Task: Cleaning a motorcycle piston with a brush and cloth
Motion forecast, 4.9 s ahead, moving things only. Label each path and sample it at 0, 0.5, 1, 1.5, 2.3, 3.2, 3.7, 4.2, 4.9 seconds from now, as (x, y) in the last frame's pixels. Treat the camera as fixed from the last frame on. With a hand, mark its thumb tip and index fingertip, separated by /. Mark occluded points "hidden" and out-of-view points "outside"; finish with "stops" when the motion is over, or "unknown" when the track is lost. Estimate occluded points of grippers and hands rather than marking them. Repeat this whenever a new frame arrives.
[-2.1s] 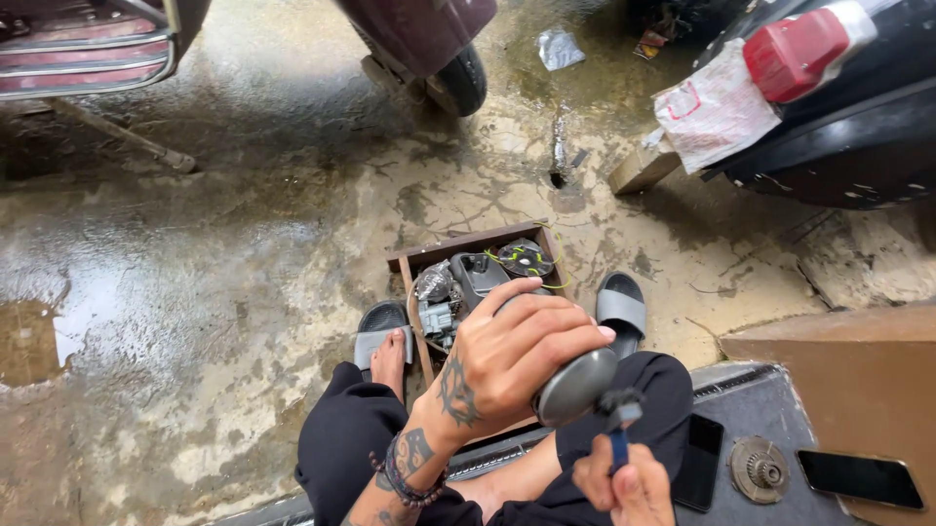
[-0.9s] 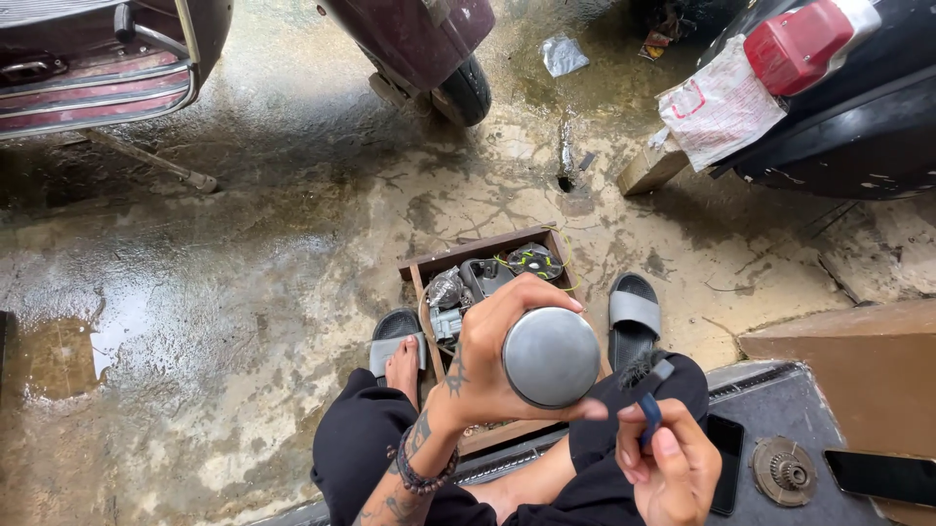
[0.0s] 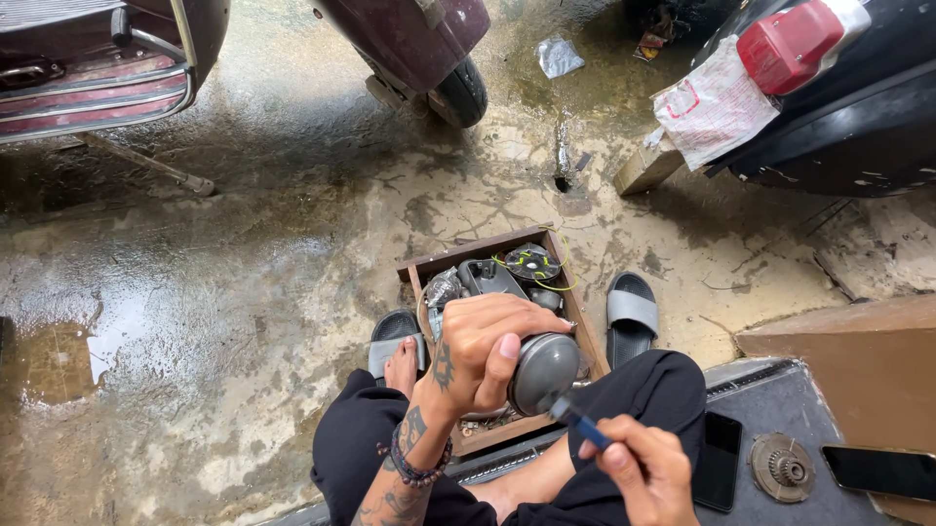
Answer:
blue-handled wire brush: (585, 427) (587, 427) (606, 400) (572, 436) (579, 427) (606, 403) (610, 394) (604, 398) (605, 403)
right hand: (613, 443)/(589, 452) (610, 444)/(586, 454) (620, 427)/(596, 439) (599, 448)/(578, 456) (603, 436)/(583, 452) (621, 418)/(599, 436) stops

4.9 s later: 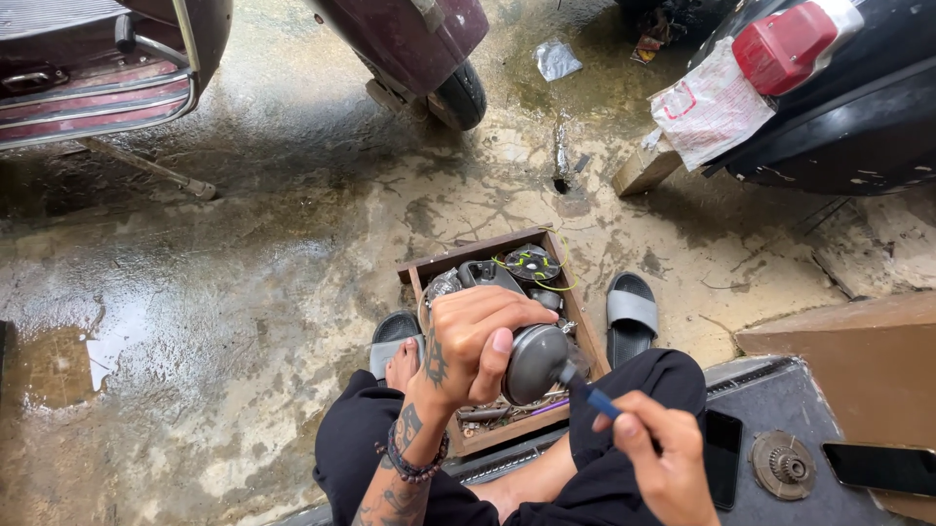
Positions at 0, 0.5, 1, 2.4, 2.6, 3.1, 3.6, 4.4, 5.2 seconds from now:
gray metal piston: (529, 362) (528, 368) (540, 360) (558, 348) (548, 366) (530, 370) (536, 364) (530, 360) (536, 350)
blue-handled wire brush: (598, 399) (607, 392) (604, 390) (621, 395) (604, 403) (582, 420) (601, 407) (584, 412) (580, 405)
left hand: (505, 334)/(552, 323) (500, 340)/(551, 332) (519, 335)/(562, 324) (541, 324)/(579, 318) (533, 343)/(565, 332) (512, 351)/(551, 335) (520, 340)/(556, 330) (508, 336)/(550, 322) (524, 333)/(549, 318)
right hand: (617, 415)/(597, 431) (624, 409)/(604, 428) (624, 403)/(604, 421) (642, 406)/(613, 420) (621, 417)/(595, 431) (606, 431)/(585, 440) (622, 417)/(602, 428) (608, 424)/(588, 434) (615, 417)/(589, 418)

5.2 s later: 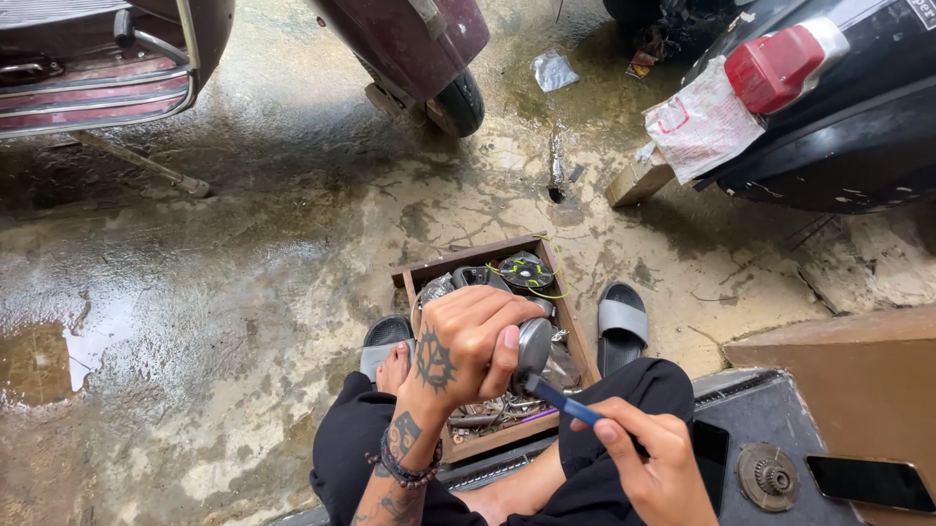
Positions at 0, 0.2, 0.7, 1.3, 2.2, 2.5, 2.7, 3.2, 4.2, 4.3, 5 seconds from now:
gray metal piston: (529, 348) (536, 358) (540, 364) (531, 355) (528, 356) (534, 356) (525, 354) stops
blue-handled wire brush: (570, 406) (604, 372) (596, 388) (586, 409) (584, 413) (586, 398) (592, 405) (606, 387) (607, 372) (586, 388) (594, 386)
left hand: (518, 330)/(543, 317) (522, 333)/(546, 324) (528, 337)/(552, 330) (517, 331)/(546, 322) (499, 327)/(543, 318) (502, 328)/(547, 322) (489, 319)/(540, 315) (487, 314)/(542, 318) stops
right hand: (605, 417)/(579, 420) (623, 390)/(597, 398) (619, 404)/(597, 405) (613, 420)/(592, 424) (611, 425)/(589, 429) (609, 416)/(587, 416) (617, 418)/(598, 419) (629, 403)/(607, 409) (626, 390)/(605, 395) (606, 405)/(587, 403) (617, 399)/(596, 403)

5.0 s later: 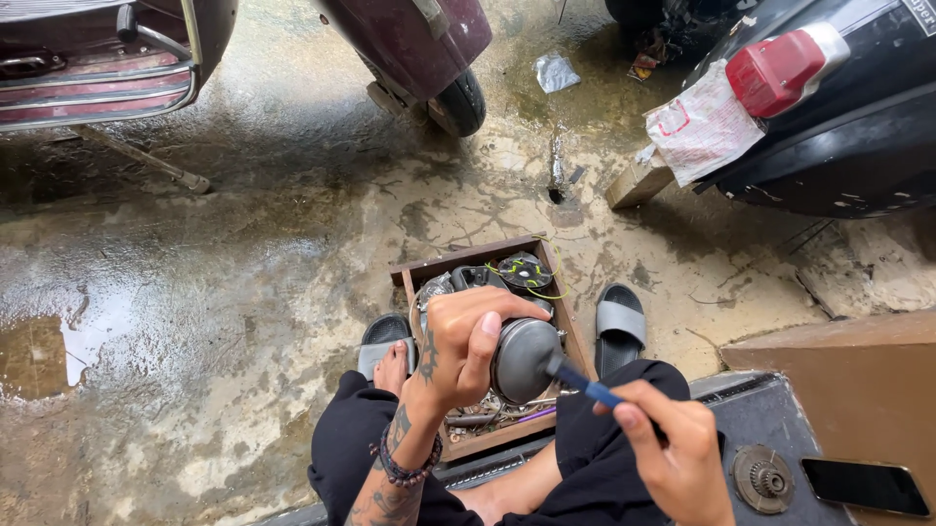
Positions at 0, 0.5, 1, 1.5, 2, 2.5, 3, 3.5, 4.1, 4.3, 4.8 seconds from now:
gray metal piston: (522, 359) (521, 359) (518, 343) (542, 330) (528, 323) (523, 317) (526, 325) stops
blue-handled wire brush: (595, 390) (600, 380) (612, 373) (598, 370) (572, 374) (562, 377) (597, 368) (586, 379) (620, 365) (574, 388) (592, 372)
left hand: (494, 314)/(543, 322) (491, 313)/(544, 323) (493, 263)/(552, 313) (505, 266)/(557, 284) (495, 260)/(536, 278) (500, 262)/(547, 270) (506, 266)/(553, 275) (505, 265)/(552, 276) (513, 268)/(558, 281) stops
right hand: (617, 404)/(596, 408) (623, 399)/(604, 397) (629, 409)/(638, 377) (606, 406)/(602, 362) (580, 411)/(579, 367) (568, 413)/(568, 374) (605, 397)/(605, 358) (591, 407)/(581, 424) (626, 388)/(602, 417) (598, 405)/(573, 384) (609, 399)/(595, 378)

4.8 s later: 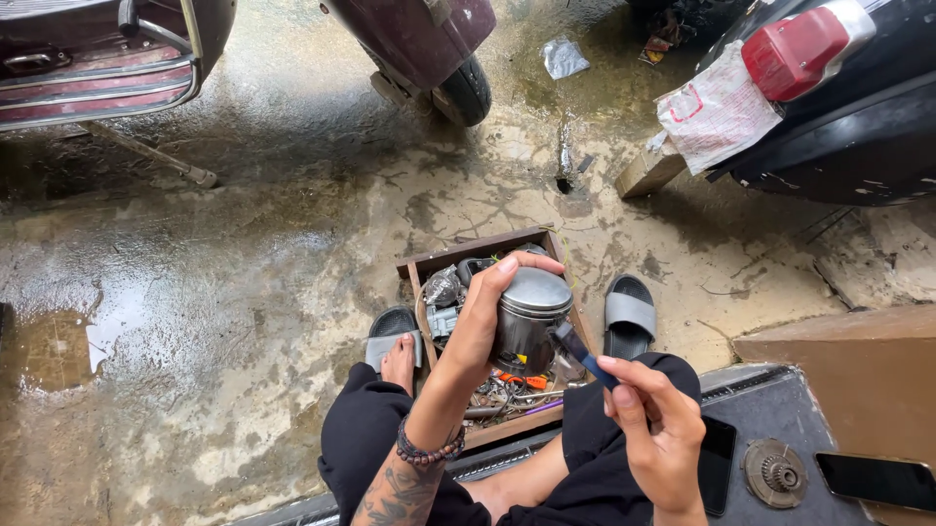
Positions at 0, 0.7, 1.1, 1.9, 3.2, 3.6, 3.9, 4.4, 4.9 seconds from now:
blue-handled wire brush: (595, 365) (567, 379) (572, 370) (566, 389) (566, 388) (574, 382) (578, 374) (569, 392) (585, 369)
right hand: (613, 393)/(599, 371) (595, 395)/(579, 373) (602, 387)/(588, 366) (599, 403)/(582, 383) (600, 401)/(581, 380) (596, 399)/(584, 381) (604, 392)/(594, 378) (596, 403)/(587, 392) (605, 390)/(595, 381)

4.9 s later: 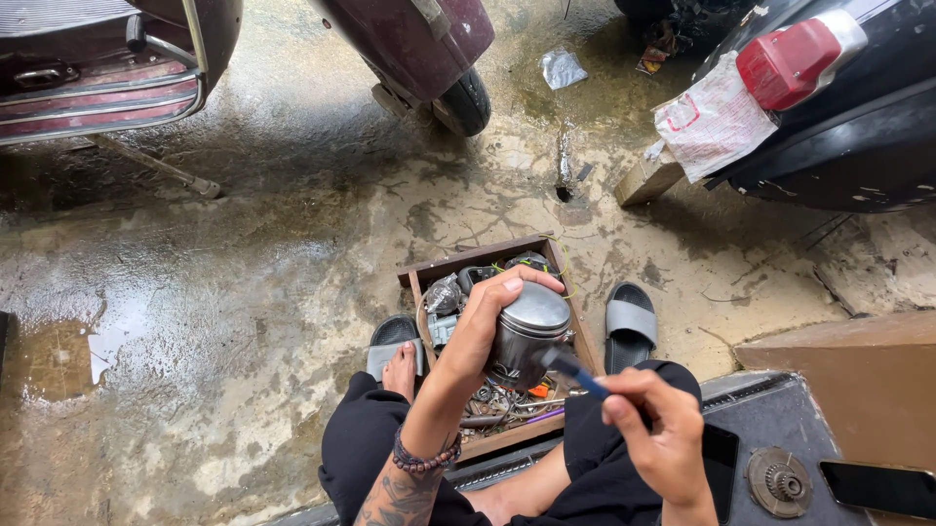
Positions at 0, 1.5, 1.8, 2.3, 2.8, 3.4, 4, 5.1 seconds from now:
blue-handled wire brush: (586, 380) (590, 381) (600, 379) (601, 375) (609, 366) (577, 391) (583, 393) (601, 381)
right hand: (607, 401)/(597, 392) (608, 399)/(597, 387) (617, 395)/(608, 385) (620, 384)/(609, 375) (627, 381)/(622, 373) (604, 401)/(595, 391) (608, 404)/(599, 392) (617, 400)/(610, 388)

